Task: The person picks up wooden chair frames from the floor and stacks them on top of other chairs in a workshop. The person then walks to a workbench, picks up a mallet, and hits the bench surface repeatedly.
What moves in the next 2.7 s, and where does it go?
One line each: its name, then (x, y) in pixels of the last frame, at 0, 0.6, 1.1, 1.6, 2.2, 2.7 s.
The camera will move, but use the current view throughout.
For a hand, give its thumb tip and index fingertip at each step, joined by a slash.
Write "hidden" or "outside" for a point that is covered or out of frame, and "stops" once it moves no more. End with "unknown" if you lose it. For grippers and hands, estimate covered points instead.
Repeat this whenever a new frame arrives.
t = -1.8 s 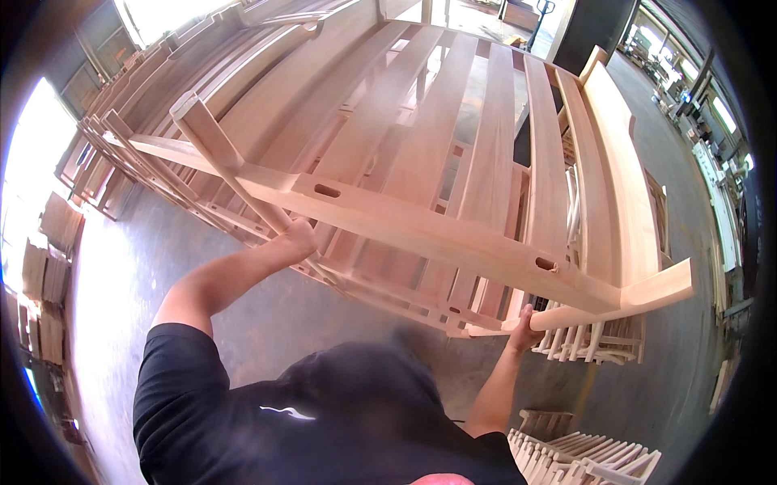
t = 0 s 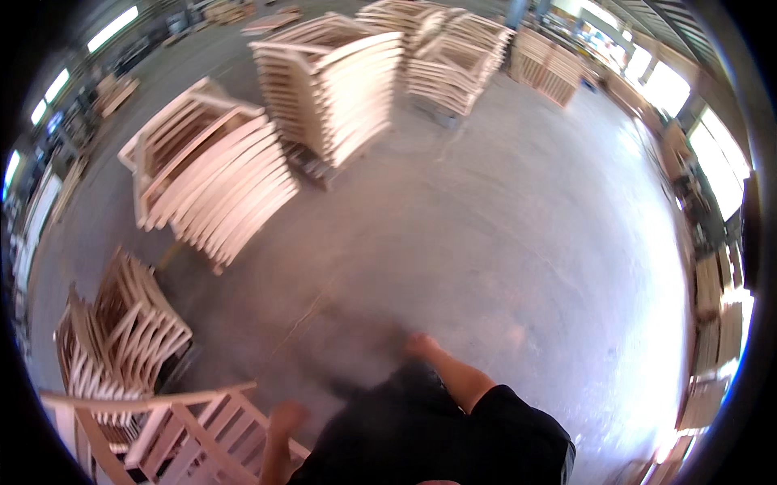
left hand: (307, 411)/(301, 412) (387, 330)/(381, 335) (495, 179)/(487, 180) (519, 167)/(517, 170) (563, 137)/(558, 138) (571, 125)/(568, 126)
right hand: (409, 346)/(410, 346) (521, 304)/(519, 305) (541, 317)/(540, 321) (582, 225)/(580, 228) (599, 200)/(597, 202) (603, 171)/(602, 175)

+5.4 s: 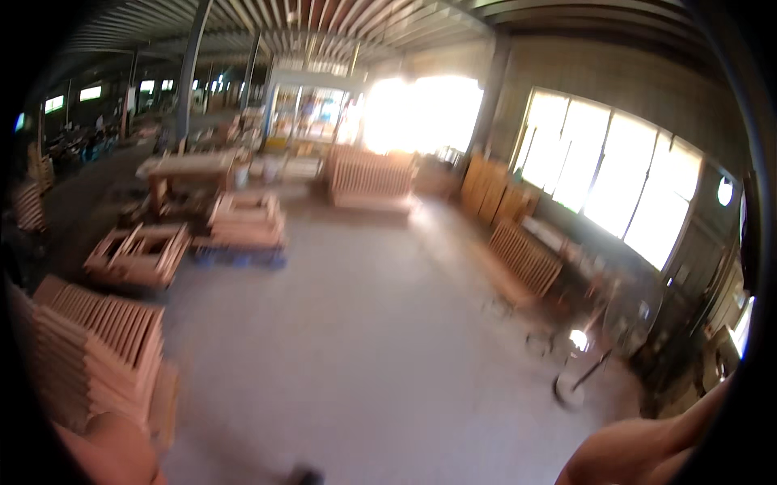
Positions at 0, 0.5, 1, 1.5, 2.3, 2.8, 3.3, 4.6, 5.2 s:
left hand: outside (376, 206)/(377, 194) unknown
right hand: (582, 466)/(618, 406) (461, 214)/(469, 200) unknown

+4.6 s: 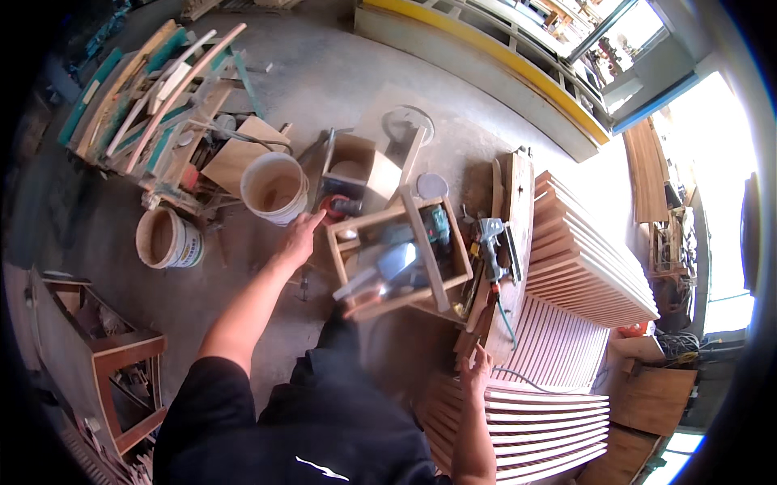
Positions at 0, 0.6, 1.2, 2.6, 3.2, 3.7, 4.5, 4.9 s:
red orbital air sander: (336, 207) (339, 199) (283, 269) (490, 325) (489, 360) (502, 371) (522, 339) (513, 321)
worn grey sanding disc: hidden hidden (256, 264) (384, 327) (358, 362) (359, 374) (440, 312) (452, 313)
grey pneumatic nail gun: (495, 245) (493, 245) (493, 246) (466, 204) stops
green air hose with orange coupler: (504, 318) (497, 320) (500, 298) (532, 339) (515, 355) (529, 369) (485, 374) (521, 375)
left hand: (309, 232)/(324, 212) (330, 221)/(333, 200) (248, 242)/(268, 227) (484, 294)/(466, 282) (478, 340)/(463, 309) (485, 358)/(467, 311) (489, 327)/(463, 337) (499, 332)/(480, 350)
right hand: (467, 360)/(479, 346) (486, 315)/(504, 295) (497, 286)/(501, 280) (514, 320)/(514, 306) (497, 362)/(489, 359) (501, 364)/(475, 351) (515, 312)/(486, 315) (521, 308)/(494, 299)

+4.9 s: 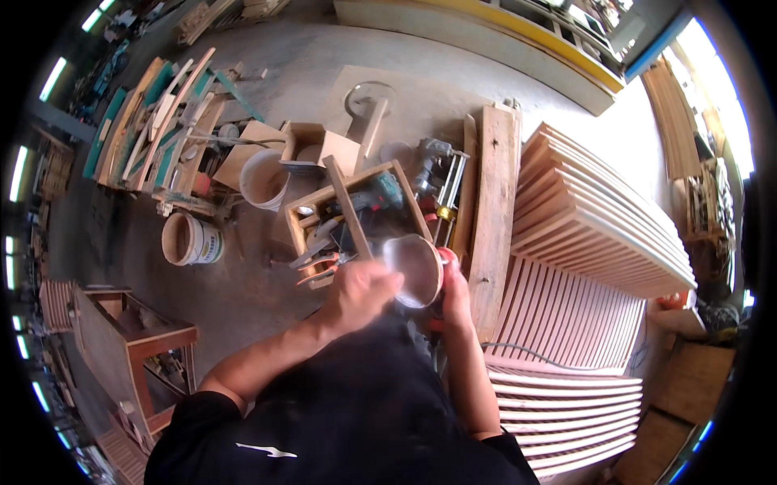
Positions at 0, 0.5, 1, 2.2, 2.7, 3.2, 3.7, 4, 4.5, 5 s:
red orbital air sander: (435, 269) (458, 295) (437, 344) (384, 311) (291, 377) (256, 403) (212, 399) (193, 404) (171, 414) (180, 432)
worn grey sanding disc: (410, 270) (402, 161) (410, 135) (410, 135) (410, 135) (410, 135) hidden hidden hidden hidden
light blue sanding disc: hidden hidden hidden (270, 168) (247, 347) (227, 388) (188, 389) (182, 396) (169, 417) (181, 440)
green air hose with orange coupler: (492, 346) (447, 366) (405, 399) (362, 367) outside outside outside hidden hidden hidden
left hand: (402, 278)/(386, 299) (368, 145)/(357, 162) (318, 173)/(321, 170) (255, 167)/(264, 171) (219, 351)/(258, 331) (208, 406)/(243, 389) (174, 410)/(200, 395) (163, 382)/(180, 370) (142, 396)/(153, 370) (178, 416)/(176, 391)
right hand: (455, 257)/(431, 248) (480, 287)/(478, 285) (452, 341)/(458, 340) (368, 327)/(406, 311) (293, 387)/(304, 374) (262, 411)/(265, 402) (220, 410)/(216, 395) (201, 418)/(192, 398) (182, 426)/(166, 407) (188, 440)/(171, 420)

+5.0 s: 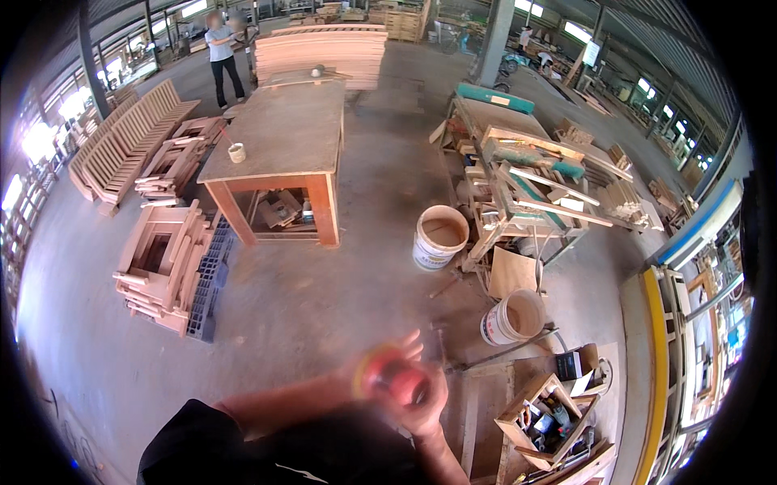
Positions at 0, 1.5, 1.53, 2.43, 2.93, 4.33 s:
red orbital air sander: (392, 380) (389, 394) (392, 392) (400, 388) (384, 362) hidden
green air hose with orange coupler: hidden outside outside outside (432, 410) hidden
left hand: (392, 356)/(414, 342) (364, 360)/(387, 340) (374, 376)/(391, 349) (386, 363)/(405, 368) (360, 337)/(365, 351) (299, 302)/(297, 311)
right hand: (380, 390)/(412, 368) (381, 401)/(409, 380) (381, 400)/(409, 379) (388, 396)/(418, 373) (439, 437)/(436, 442) (462, 237)/(473, 237)

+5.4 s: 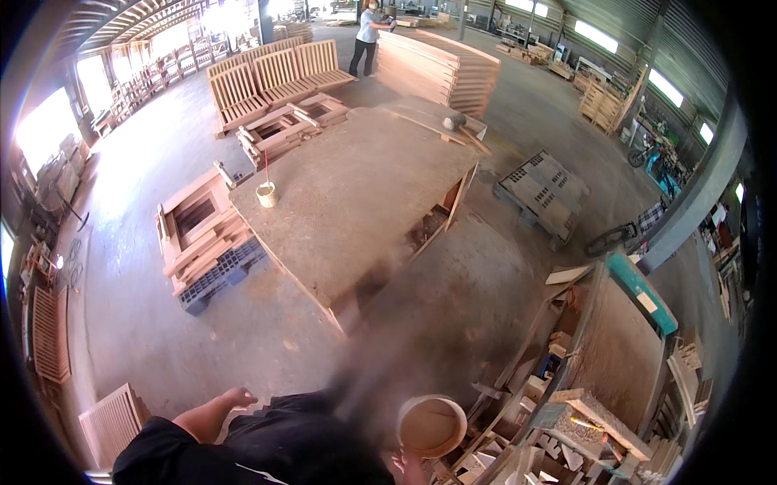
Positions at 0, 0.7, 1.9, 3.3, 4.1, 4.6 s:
left hand: (257, 401)/(250, 404) (334, 278)/(325, 263) (405, 234)/(385, 228) (451, 192)/(430, 192) (452, 187)/(439, 189) (453, 190)/(442, 195)
right hand: (405, 446)/(402, 445) (447, 360)/(446, 362) (492, 260)/(491, 264) (479, 153)/(479, 148) (478, 177)/(481, 172) (489, 187)/(493, 179)

